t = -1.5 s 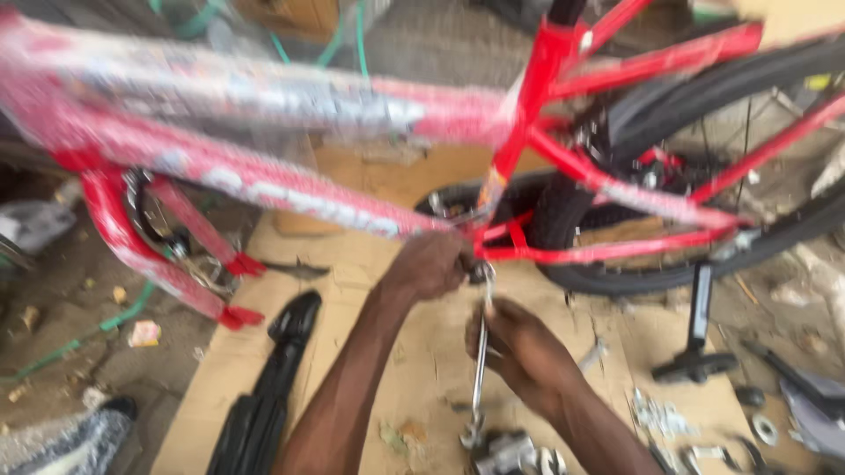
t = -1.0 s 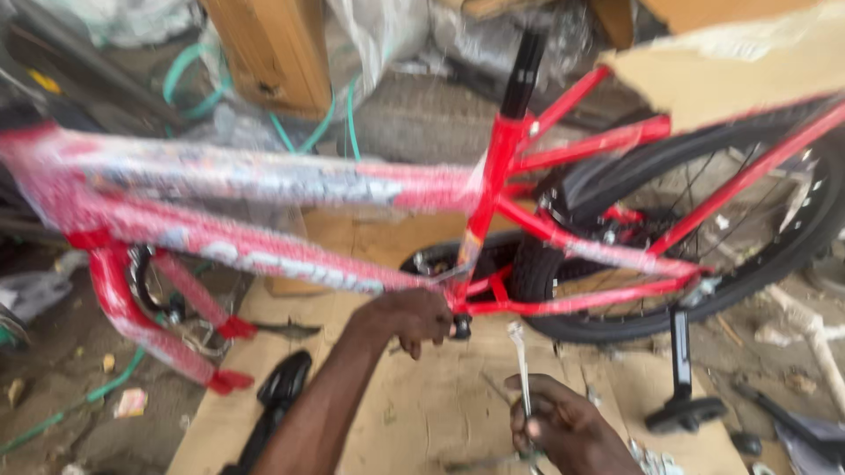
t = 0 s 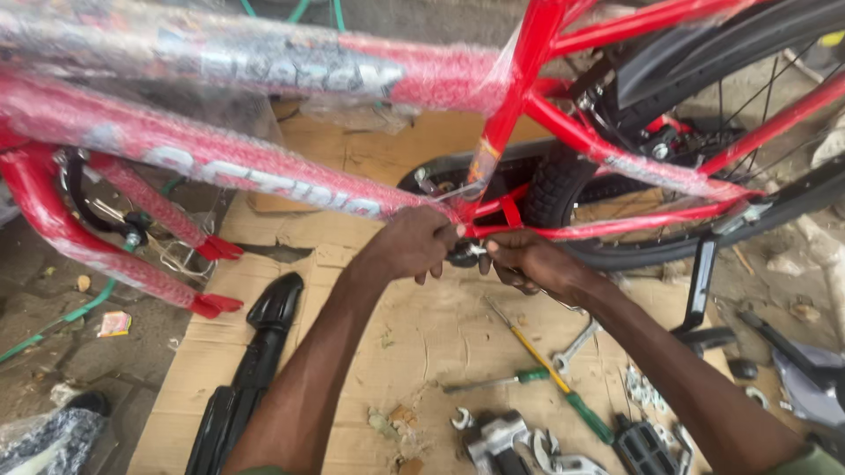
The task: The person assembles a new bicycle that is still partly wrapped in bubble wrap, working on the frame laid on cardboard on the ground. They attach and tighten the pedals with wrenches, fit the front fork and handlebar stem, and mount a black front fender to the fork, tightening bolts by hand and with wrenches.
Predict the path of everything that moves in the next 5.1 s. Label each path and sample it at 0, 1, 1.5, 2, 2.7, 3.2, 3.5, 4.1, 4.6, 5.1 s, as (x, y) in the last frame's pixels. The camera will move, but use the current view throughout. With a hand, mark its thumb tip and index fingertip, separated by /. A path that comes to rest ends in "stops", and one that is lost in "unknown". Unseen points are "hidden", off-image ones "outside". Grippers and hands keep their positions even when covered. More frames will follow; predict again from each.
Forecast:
long silver ring spanner: (518, 268) (476, 330) (510, 268) (501, 268) (437, 314) (502, 270) (508, 264) (494, 322) (545, 378) (551, 421)
black crank arm: (458, 255) (455, 255) (455, 257) (453, 258) (454, 255) (455, 254) (456, 254) (451, 251) (425, 252) (494, 223)
left hand: (453, 230)/(442, 254) (474, 228)/(444, 260) (464, 207)/(439, 253) (469, 247)/(434, 264) (454, 219)/(465, 231) (455, 228)/(432, 260) (454, 229)/(432, 257) (457, 232)/(431, 252) (461, 239)/(445, 238) (509, 259)/(500, 216)
right hand: (488, 244)/(487, 271) (471, 247)/(479, 256) (478, 249)/(489, 268) (478, 245)/(492, 271) (442, 225)/(445, 237) (481, 247)/(483, 255) (475, 243)/(488, 265) (472, 248)/(475, 261) (540, 335)/(533, 353) (533, 372)/(524, 397)

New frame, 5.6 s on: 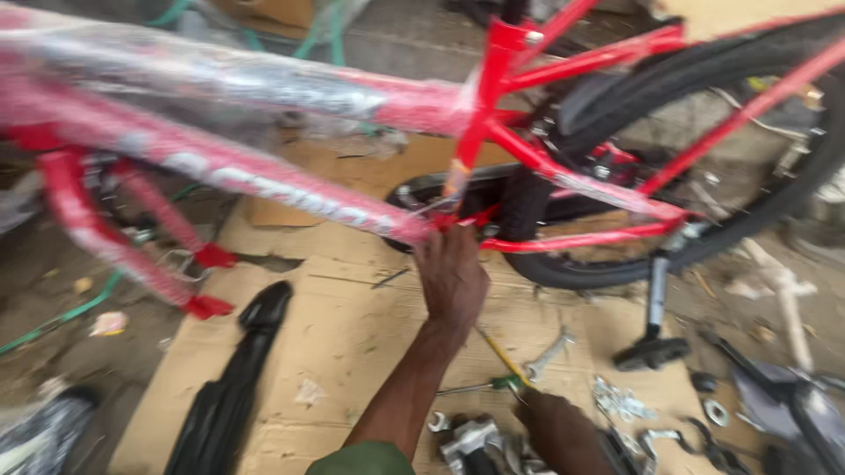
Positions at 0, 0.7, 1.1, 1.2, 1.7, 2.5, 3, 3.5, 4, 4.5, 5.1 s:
long silver ring spanner: (536, 437) (557, 462) stops
black bicycle pedal: (608, 457) (614, 460) (615, 455) (623, 432) (546, 328) (502, 281) (502, 269) (503, 265) (506, 264) (502, 271) (498, 264)
left hand: (467, 253)/(467, 225) (428, 272)/(421, 279) (443, 288)/(427, 270) (451, 278)/(432, 273) (525, 320)/(536, 306) (477, 245)/(496, 246) (485, 231)/(495, 236) (482, 231)/(496, 228) (483, 231)/(500, 231) (477, 232)/(485, 237) (470, 228)/(479, 231)
right hand: (517, 410)/(524, 404) (603, 472)/(608, 442) (591, 464)/(620, 442) (591, 435)/(617, 419) (524, 345)/(530, 314) (504, 291)/(501, 280) (503, 273)/(501, 262) (501, 270)/(508, 252) (489, 296)/(513, 258) (580, 349)/(593, 325) (613, 467)/(613, 460)

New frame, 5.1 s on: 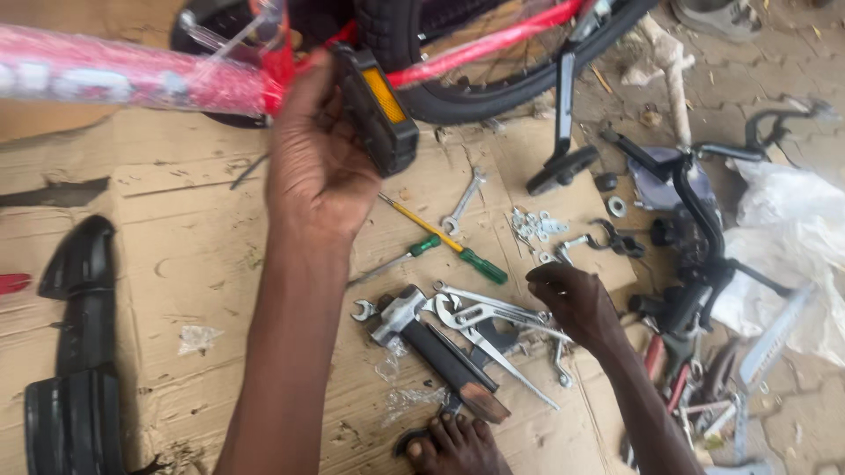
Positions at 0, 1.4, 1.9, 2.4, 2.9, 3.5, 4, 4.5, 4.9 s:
black bicycle pedal: (375, 111) (383, 107) (394, 112) (379, 100) (371, 102) (362, 90) (384, 86) stops
silver open-end wrench: (463, 201) (477, 180) (475, 204) outside outside outside outside outside (424, 32)
left hand: (315, 62)/(334, 65) (332, 76)/(364, 63) (376, 76)/(357, 82) (384, 65)/(382, 64) (375, 72)/(367, 67) (381, 68)/(303, 54) (410, 76)/(347, 45) (409, 60)/(348, 33) (413, 56)/(351, 29)
right hand: (535, 286)/(535, 279) (464, 195)/(480, 183) (461, 190)/(460, 189) outside outside outside outside outside outside

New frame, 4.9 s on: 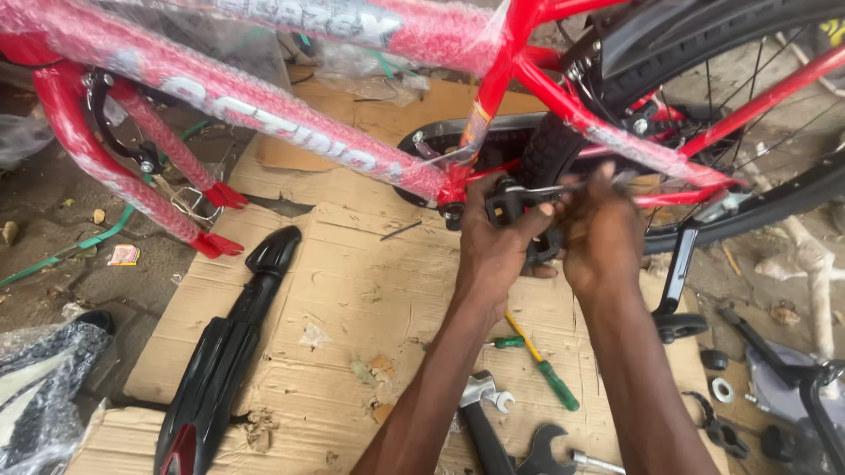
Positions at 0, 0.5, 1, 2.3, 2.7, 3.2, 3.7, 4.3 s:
silver open-end wrench: (561, 190) (465, 198) (561, 203) (563, 192) (549, 150) (454, 198) (562, 184) (546, 175)
left hand: (549, 207)/(510, 176) (532, 213)/(534, 208) (535, 204)/(499, 175) (536, 201)/(497, 178) (530, 200)/(501, 179) (519, 206)/(508, 183) (537, 209)/(498, 180) (533, 202)/(496, 182)
right hand: (609, 167)/(585, 172) (396, 225)/(399, 213) (590, 181)/(570, 192) (606, 174)/(586, 181) (557, 124)/(573, 117) (409, 220)/(408, 213) (611, 156)/(603, 165) (638, 110)/(596, 147)

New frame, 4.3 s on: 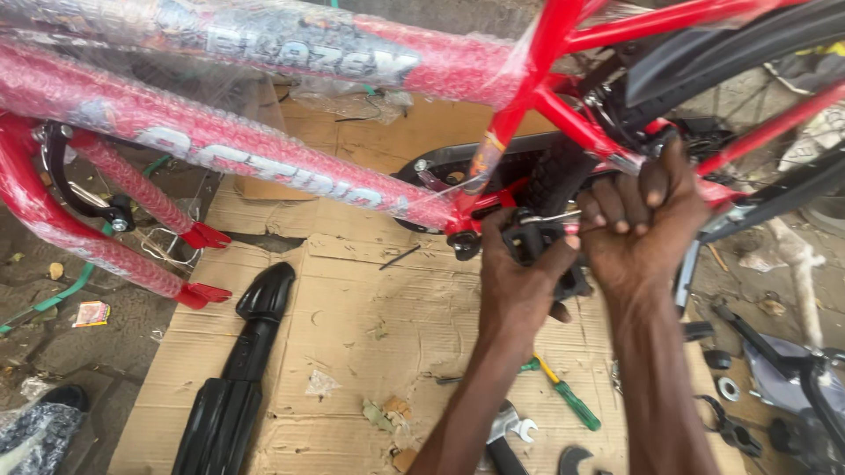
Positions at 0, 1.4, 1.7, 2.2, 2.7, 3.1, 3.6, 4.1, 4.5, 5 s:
black bicycle pedal: (544, 253) (544, 250) (541, 249) (539, 260) (539, 246) (545, 247) (566, 255) (553, 256) (547, 250) (548, 251)
silver open-end wrench: (588, 211) (588, 207) (559, 200) (472, 235) (596, 203) (586, 222) (520, 220) (486, 235) (614, 203) (591, 209)
left hand: (573, 239)/(522, 214) (578, 235)/(534, 209) (566, 240)/(523, 213) (542, 243)/(513, 202) (567, 248)/(518, 214) (570, 249)/(520, 206) (589, 239)/(550, 219) (567, 247)/(549, 217) (578, 244)/(534, 215) (582, 243)/(531, 213)
right hand: (689, 143)/(645, 183) (667, 155)/(650, 193) (578, 149)/(572, 159) (408, 252)/(412, 259) (645, 141)/(607, 166) (681, 176)/(653, 208) (442, 213)/(462, 236) (417, 259)/(425, 262) (715, 116)/(665, 146) (693, 153)/(659, 182)

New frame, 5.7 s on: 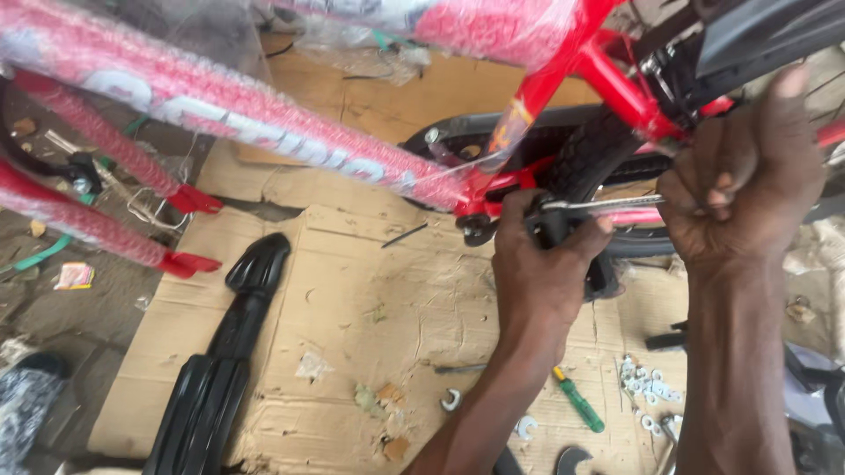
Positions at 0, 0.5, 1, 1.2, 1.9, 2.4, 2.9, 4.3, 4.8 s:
black bicycle pedal: (574, 243) (581, 264) (584, 247) (568, 255) (564, 251) (569, 248) (575, 275) (554, 240) hidden
silver open-end wrench: (636, 202) (575, 207) (519, 211) (478, 230) (424, 251) (622, 149) (467, 191) (510, 226) hidden
left hand: (609, 218)/(565, 198) (593, 222)/(566, 196) (575, 224)/(541, 182) (579, 222)/(539, 182) (581, 221)/(547, 181) (598, 225)/(558, 192) (578, 229)/(543, 192) (562, 235)/(540, 199) (579, 231)/(574, 205)
right hand: (797, 86)/(749, 185) (445, 167)/(507, 195) (405, 225)/(417, 226) (383, 226)/(396, 237) (418, 291)/(399, 277) (619, 112)/(649, 78) (497, 210)/(484, 178) (419, 260)/(429, 262) (449, 249)/(422, 236)

